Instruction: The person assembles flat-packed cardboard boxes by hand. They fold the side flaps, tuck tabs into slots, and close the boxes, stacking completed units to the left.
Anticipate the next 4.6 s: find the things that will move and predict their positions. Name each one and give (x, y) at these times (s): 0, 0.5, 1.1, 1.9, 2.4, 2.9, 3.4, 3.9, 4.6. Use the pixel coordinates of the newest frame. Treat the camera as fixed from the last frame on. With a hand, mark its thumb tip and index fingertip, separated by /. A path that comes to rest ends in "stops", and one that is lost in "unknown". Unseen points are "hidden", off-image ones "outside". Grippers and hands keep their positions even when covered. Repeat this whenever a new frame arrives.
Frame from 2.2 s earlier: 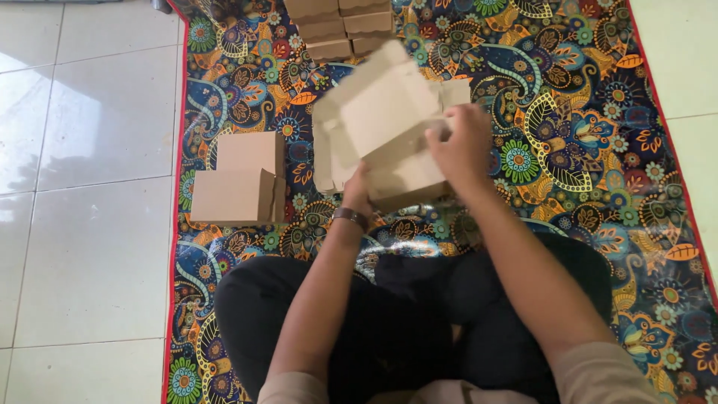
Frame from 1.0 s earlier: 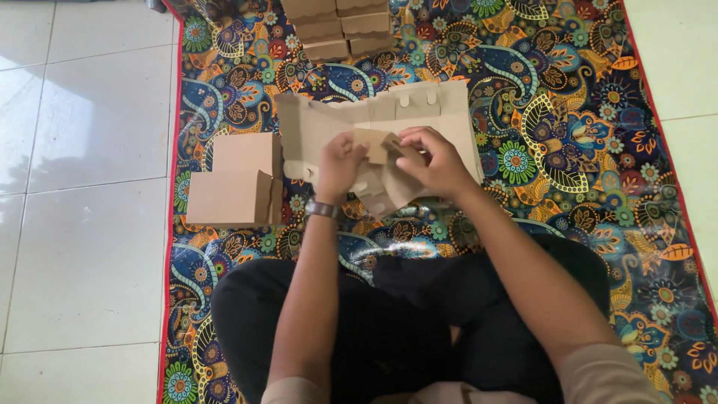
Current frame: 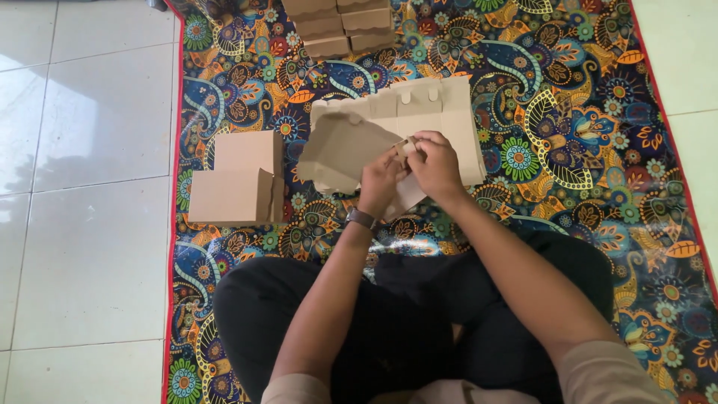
brown cardboard box with scalloped lid: (365, 159) (358, 157) (356, 151) (388, 133) (385, 159) (423, 172) (415, 169) (413, 169) (410, 174)
left hand: (395, 161)/(399, 146) (389, 154)/(389, 144) (394, 158)/(389, 144) (368, 151)/(351, 130) (343, 143)/(329, 131) (401, 148)/(401, 138) (388, 138)/(392, 131) (392, 139)/(393, 139) (398, 142)/(400, 143)
right hand: (411, 153)/(415, 155) (404, 152)/(408, 145) (395, 161)/(400, 151) (423, 143)/(429, 140) (422, 163)/(429, 163) (426, 126)/(429, 128) (408, 141)/(409, 137) (405, 144)/(404, 147) (403, 145)/(404, 145)

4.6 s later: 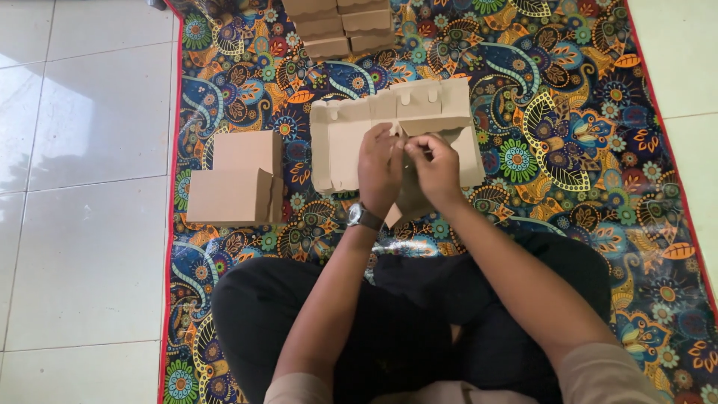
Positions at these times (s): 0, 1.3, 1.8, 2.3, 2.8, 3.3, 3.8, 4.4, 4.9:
brown cardboard box with scalloped lid: (413, 174) (430, 175) (386, 158) (378, 157) (368, 155) stops
left hand: (401, 142)/(402, 143) (393, 148)/(391, 123) (347, 125)/(334, 105) (404, 146)/(396, 136) (399, 152)/(399, 149) stops
right hand: (406, 146)/(406, 146) (402, 153)/(403, 153) (432, 131)/(441, 113) (418, 141)/(419, 134) (411, 147)/(412, 144) (412, 144)/(414, 142) (407, 149)/(411, 148) stops

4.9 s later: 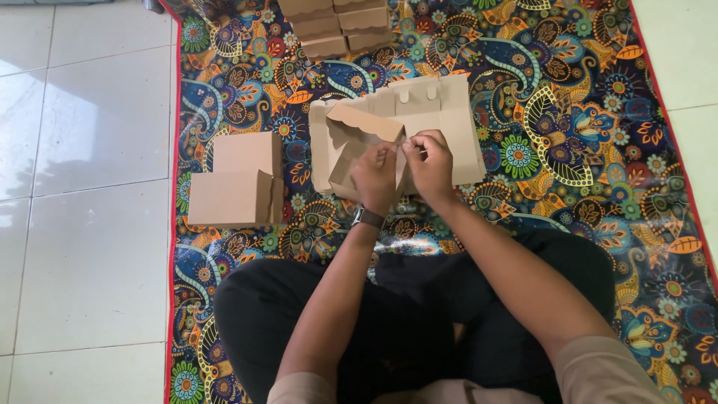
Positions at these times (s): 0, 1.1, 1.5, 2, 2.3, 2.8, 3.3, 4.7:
brown cardboard box with scalloped lid: (363, 151) (361, 155) (363, 156) (367, 153) (375, 152) (392, 146) (385, 154) (383, 156)
left hand: (393, 151)/(394, 148) (397, 157)/(391, 140) (403, 156)/(402, 140) (418, 159)/(399, 138) (423, 163)/(409, 141) (360, 148)/(340, 130) (346, 154)/(341, 131) (358, 160)/(337, 142)
right hand: (403, 145)/(409, 146) (400, 152)/(402, 147) (404, 147)/(407, 139) (404, 143)/(408, 137) (403, 148)/(412, 143) (429, 137)/(440, 117) (426, 142)/(430, 110) (421, 179)/(415, 142)

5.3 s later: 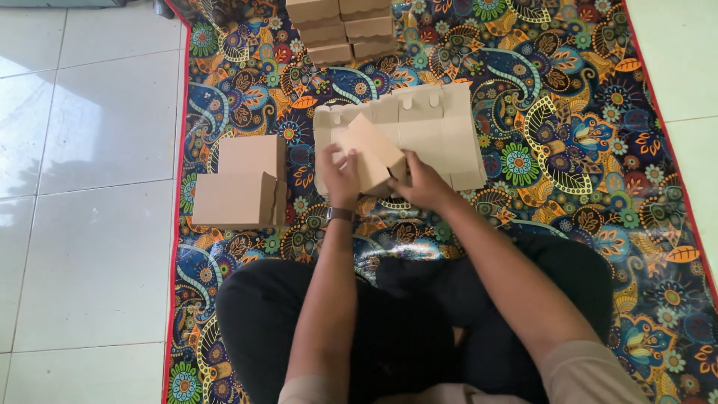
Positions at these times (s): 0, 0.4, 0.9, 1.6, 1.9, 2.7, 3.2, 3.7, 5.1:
brown cardboard box with scalloped lid: (370, 155) (378, 145) (377, 145) (378, 146) (358, 151) (234, 149) (238, 155) (231, 146) (231, 146)
closed brown cardboard box: (231, 199) (231, 199) (231, 199) (231, 199) (231, 199) (235, 205) (229, 214) (231, 204) (231, 197)
left hand: (351, 148)/(339, 144) (388, 161)/(383, 153) (387, 155)/(375, 142) (354, 141)/(318, 138) (333, 139)/(319, 144) (208, 157)/(191, 159) (260, 158)/(229, 143) (243, 207)/(191, 176) (370, 196)/(371, 168)
right hand: (386, 181)/(398, 155) (391, 170)/(406, 147) (389, 171)/(402, 147) (391, 173)/(382, 149) (383, 173)/(369, 157) (415, 169)/(418, 144) (416, 170)/(420, 146) (416, 168)/(421, 142) (417, 195)/(419, 193)

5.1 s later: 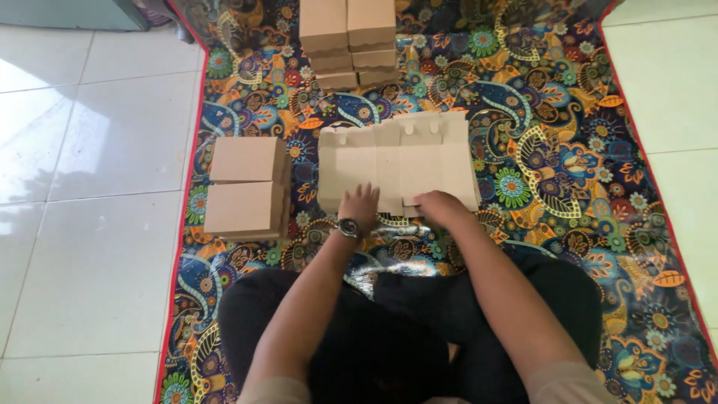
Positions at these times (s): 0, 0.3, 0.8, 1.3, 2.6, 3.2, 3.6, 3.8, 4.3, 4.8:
flat die-cut cardboard box blank: (396, 166) (402, 169) (403, 155) (451, 148) (394, 159) (386, 161) (388, 166) (388, 163) (392, 164) (387, 162)
left hand: (376, 215)/(378, 189) (375, 211)/(374, 203) (376, 186)/(383, 177) (394, 168)/(397, 148) (369, 197)/(355, 179) (396, 220)/(383, 195) (395, 228)/(385, 198) (394, 223)/(385, 197) (369, 214)/(383, 195) (359, 219)/(332, 208)
right hand: (422, 216)/(424, 214) (418, 204)/(421, 208) (423, 173)/(430, 178) (435, 152)/(431, 153) (435, 192)/(438, 178) (399, 212)/(401, 193) (402, 209)/(404, 199) (400, 213)/(404, 196) (402, 210)/(404, 195) (422, 213)/(442, 202)

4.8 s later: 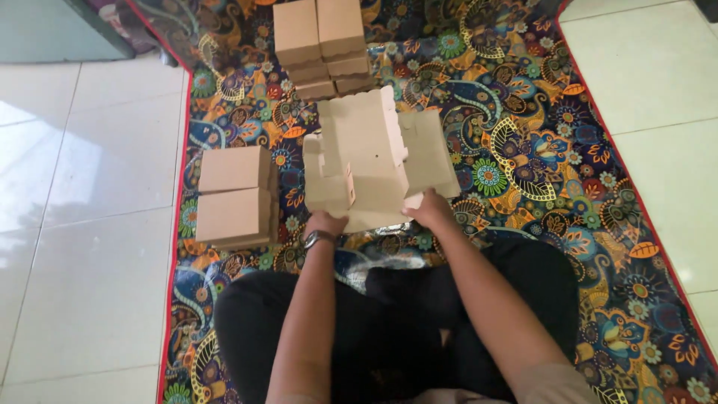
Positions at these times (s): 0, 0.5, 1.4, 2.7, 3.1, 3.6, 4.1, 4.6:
flat die-cut cardboard box blank: (366, 160) (367, 158) (365, 156) (378, 195) (377, 196) (379, 196) (380, 194) (380, 215)
left hand: (346, 221)/(320, 213) (366, 225)/(358, 218) (350, 191)/(327, 188) (366, 224)/(366, 213) (356, 202)/(329, 196) (374, 207)/(365, 206) (357, 195)/(358, 202) (355, 200)/(347, 189)
right hand: (407, 210)/(425, 198) (386, 225)/(386, 215) (395, 185)/(418, 166) (400, 219)/(395, 211) (403, 184)/(422, 182) (380, 201)/(394, 204) (399, 182)/(405, 184) (395, 185)/(398, 174)

